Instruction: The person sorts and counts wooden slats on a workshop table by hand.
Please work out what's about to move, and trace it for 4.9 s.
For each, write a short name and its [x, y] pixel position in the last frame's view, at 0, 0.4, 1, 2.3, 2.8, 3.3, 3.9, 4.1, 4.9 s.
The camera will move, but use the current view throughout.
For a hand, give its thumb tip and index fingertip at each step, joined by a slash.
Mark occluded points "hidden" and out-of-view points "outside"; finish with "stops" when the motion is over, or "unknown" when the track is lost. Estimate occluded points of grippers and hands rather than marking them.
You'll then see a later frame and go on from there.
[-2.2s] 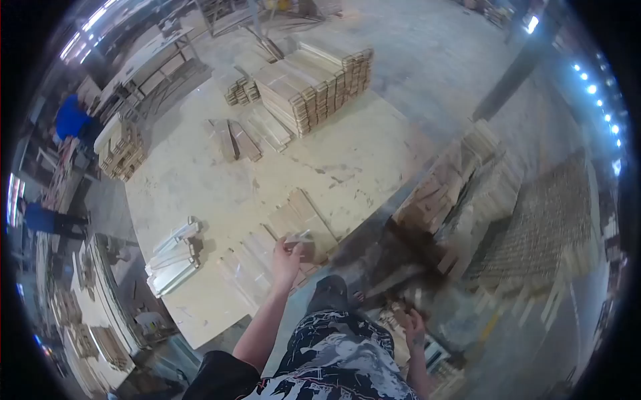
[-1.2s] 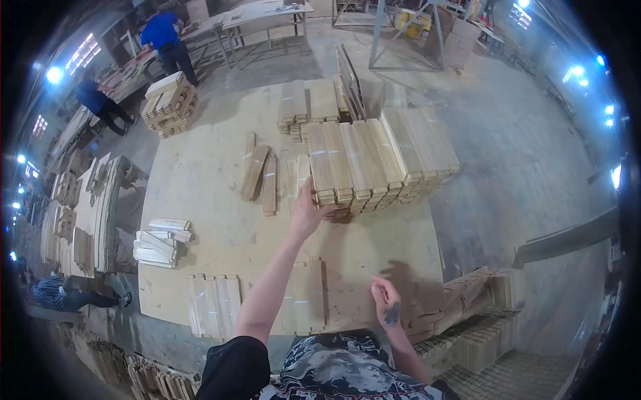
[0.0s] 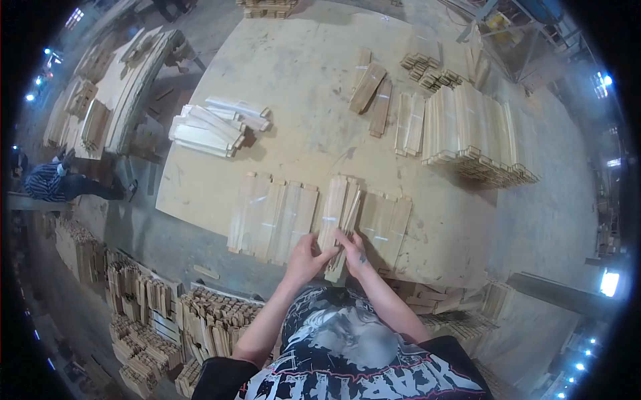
tan wooden slat: [333, 212] [330, 215] [322, 221] [317, 233] stops
greenish wooden slat: [344, 218] [371, 221] [363, 225] [335, 233] stops
pale yellow wooden slat: [347, 220] [374, 226] [365, 230] [361, 220] [336, 174] [321, 169] [325, 170] [329, 195] [367, 223]
cream wooden slat: [351, 220] [382, 224] [369, 233] [386, 229] [372, 238] [358, 238] [354, 234] stops
olive tan wooden slat: hidden [384, 231] [373, 236] [396, 246] [391, 251] [381, 251] [377, 251] [378, 253] [434, 218]
left hand: [335, 250]/[318, 236] [329, 254]/[311, 225] [328, 237]/[320, 216] [367, 244]/[358, 217] [337, 203]/[322, 183] [313, 206]/[305, 187] [311, 190]/[309, 178] [316, 206]/[319, 203] [363, 258]/[357, 244]
right hand: [338, 231]/[335, 227] [365, 230]/[368, 226] [358, 240]/[365, 232] [385, 249]/[386, 243] [388, 248]/[385, 243] [380, 244]/[375, 237] [390, 240]/[370, 241] [389, 242]/[371, 243] [432, 224]/[443, 212]

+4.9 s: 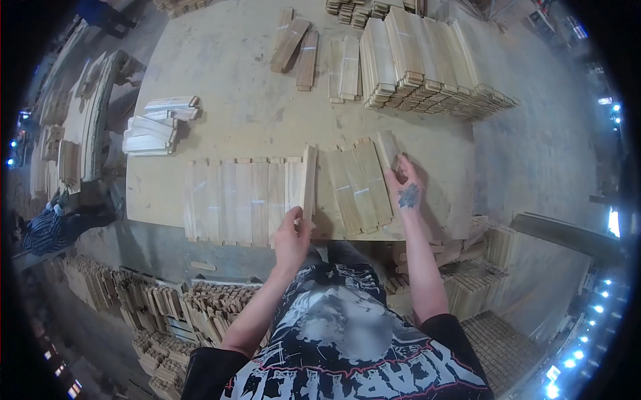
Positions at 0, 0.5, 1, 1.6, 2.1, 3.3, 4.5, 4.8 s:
set of greenish tan wooden slats: [359, 187] [359, 187] [359, 187] [391, 206] stops
pale yellow wooden slat: [309, 185] [321, 184] [317, 189] [360, 202] [369, 208] stops
olive tan wooden slat: [391, 165] [392, 170] [390, 176] [420, 207] [428, 209] stops
light wooden slat: [350, 67] [350, 67] [350, 67] [350, 67] [351, 62] [333, 140] [357, 207] [357, 207]
brown wooden slat: [289, 45] [289, 45] [289, 45] [289, 45] [289, 45] [289, 45] [291, 39] [308, 56]
pale beige wooden slat: [335, 70] [335, 70] [335, 70] [335, 70] [337, 57] [321, 77] stops
left hand: [307, 223]/[299, 209] [330, 223]/[313, 199] [338, 220]/[305, 196] [362, 238]/[346, 204] [352, 99]/[337, 75] [337, 189]/[313, 146] [291, 60]/[270, 45] [301, 70]/[287, 59]
right hand: [387, 172]/[400, 156] [395, 181]/[407, 164] [392, 188]/[403, 173] [420, 222]/[430, 213] [427, 233]/[439, 225] [424, 223]/[437, 216] [397, 230]/[430, 210] [397, 230]/[430, 212]

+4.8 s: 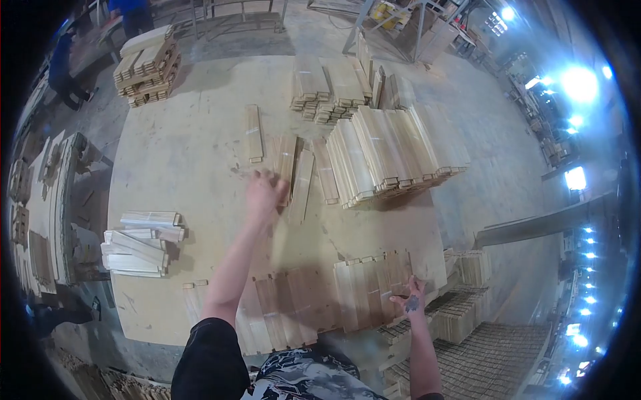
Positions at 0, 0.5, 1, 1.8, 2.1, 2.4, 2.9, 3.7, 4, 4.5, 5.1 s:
set of pale pinkish wooden slats: [258, 315] [258, 315] [258, 315] [258, 315] [258, 315] [258, 315] [258, 315] [243, 330] [243, 330] [246, 333] [247, 328]
set of greenish tan wooden slats: [377, 290] [377, 290] [377, 290] [377, 290] [377, 290] [377, 290] [390, 282] [391, 290] stops
pale yellow wooden slat: [356, 294] [356, 294] [356, 294] [356, 294] [356, 294] [356, 294] [379, 286] hidden hidden hidden hidden
cream wooden slat: [303, 306] [303, 306] [303, 306] [303, 306] [303, 306] [303, 306] [303, 306] [305, 315] [309, 312] [306, 320] [288, 322]
olive tan wooden slat: [404, 278] [404, 278] [404, 278] [404, 278] [404, 278] [404, 278] [429, 279] hidden hidden hidden hidden
light wooden slat: [344, 297] [344, 297] [344, 297] [344, 297] [344, 297] [344, 297] [367, 291] [365, 305] hidden hidden hidden
greenish wooden slat: [254, 133] [256, 137] [319, 294] [354, 299] [358, 290] [360, 297] [360, 302] [352, 307] hidden hidden hidden
left hand: [284, 184]/[266, 171] [260, 158]/[251, 158] [325, 332]/[311, 312] [360, 311]/[340, 302] [357, 301]/[345, 295] [307, 264]/[301, 263] [225, 357]/[221, 354] [206, 353]/[199, 343] [204, 350]/[204, 347] [216, 353]/[222, 352] [241, 350]/[243, 344]
right hand: [389, 301]/[412, 277] [390, 300]/[412, 276] [390, 300]/[413, 276] [415, 288]/[425, 272] [421, 285]/[429, 271] [421, 282]/[428, 271] [412, 284]/[417, 273] [314, 340]/[320, 324] [315, 341]/[321, 331] [301, 348]/[302, 342] [272, 353]/[273, 346]

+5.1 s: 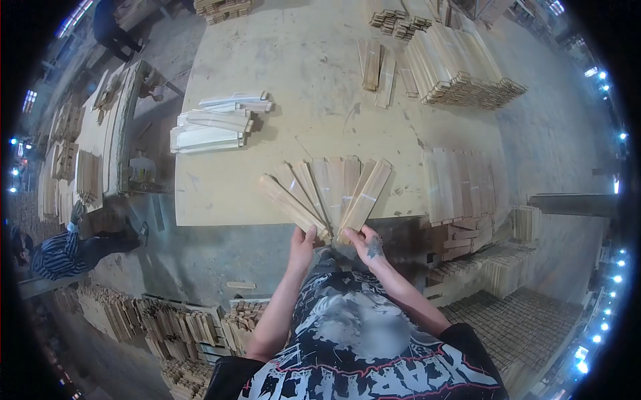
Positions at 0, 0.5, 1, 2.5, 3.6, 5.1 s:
set of pale pinkish wooden slats: [325, 196] [333, 203] [338, 197] [339, 206] [133, 196] outside
cream wooden slat: [368, 198] [340, 203] [343, 199] [346, 210] hidden hidden
left hand: [313, 226]/[315, 222] [323, 241]/[315, 236] [354, 241]/[316, 216] [331, 242]/[300, 214] [155, 240]/[151, 205] outside
right hand: [346, 230]/[347, 227] [340, 249]/[341, 239] [367, 229]/[364, 214] [377, 176]/[371, 172] [164, 231]/[168, 207] [178, 181]/[201, 184]

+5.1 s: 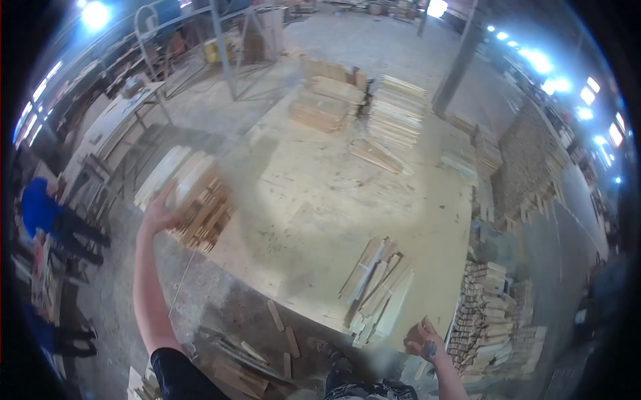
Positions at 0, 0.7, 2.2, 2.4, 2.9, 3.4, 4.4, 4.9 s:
set of pale pinkish wooden slats: [175, 180] [216, 198] hidden hidden hidden hidden hidden hidden
bunch of pale wooden slats: hidden hidden hidden hidden hidden [403, 121] [455, 203] [458, 213]
white wooden slat: hidden hidden hidden hidden hidden hidden [446, 217] [444, 237]
left hand: [180, 220]/[172, 180] [264, 261]/[252, 234] [452, 181]/[438, 183] [433, 157]/[418, 162] [408, 117]/[396, 125] [402, 129]/[393, 136] [469, 217]/[463, 219] [460, 237]/[456, 251]
right hand: [407, 347]/[419, 324] [424, 344]/[428, 326] [486, 188]/[479, 188] [459, 151]/[451, 148] [419, 133]/[409, 139] [425, 133]/[413, 144] [462, 217]/[453, 211] [463, 206]/[456, 199]

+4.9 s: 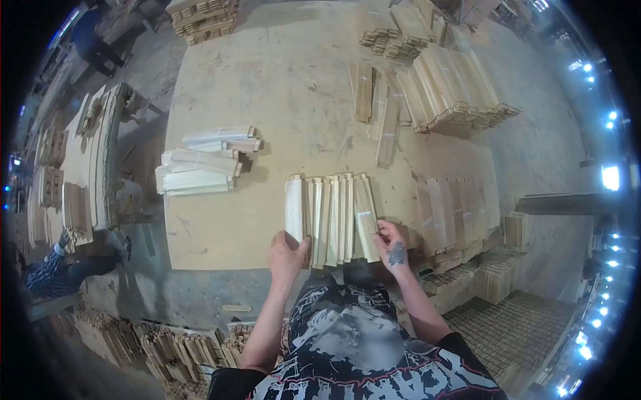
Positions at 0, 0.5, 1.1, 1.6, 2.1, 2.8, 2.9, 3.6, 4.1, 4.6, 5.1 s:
white wooden slat: [293, 210] [261, 217] [262, 214] [263, 211] [259, 211] [201, 174] stops
pinkish wooden slat: [309, 215] [291, 220] [291, 220] [288, 212] [281, 223] [282, 215] [276, 225] [271, 217] [272, 221] [267, 218] [261, 229]
left hand: [307, 239]/[288, 241] [270, 245]/[247, 237] [275, 244]/[259, 236] [289, 236]/[283, 228] [264, 241]/[249, 226] [284, 235]/[272, 219] [274, 237]/[262, 222] [282, 238]/[275, 227] [302, 238]/[282, 224] [284, 239]/[256, 226] [301, 240]/[284, 226]

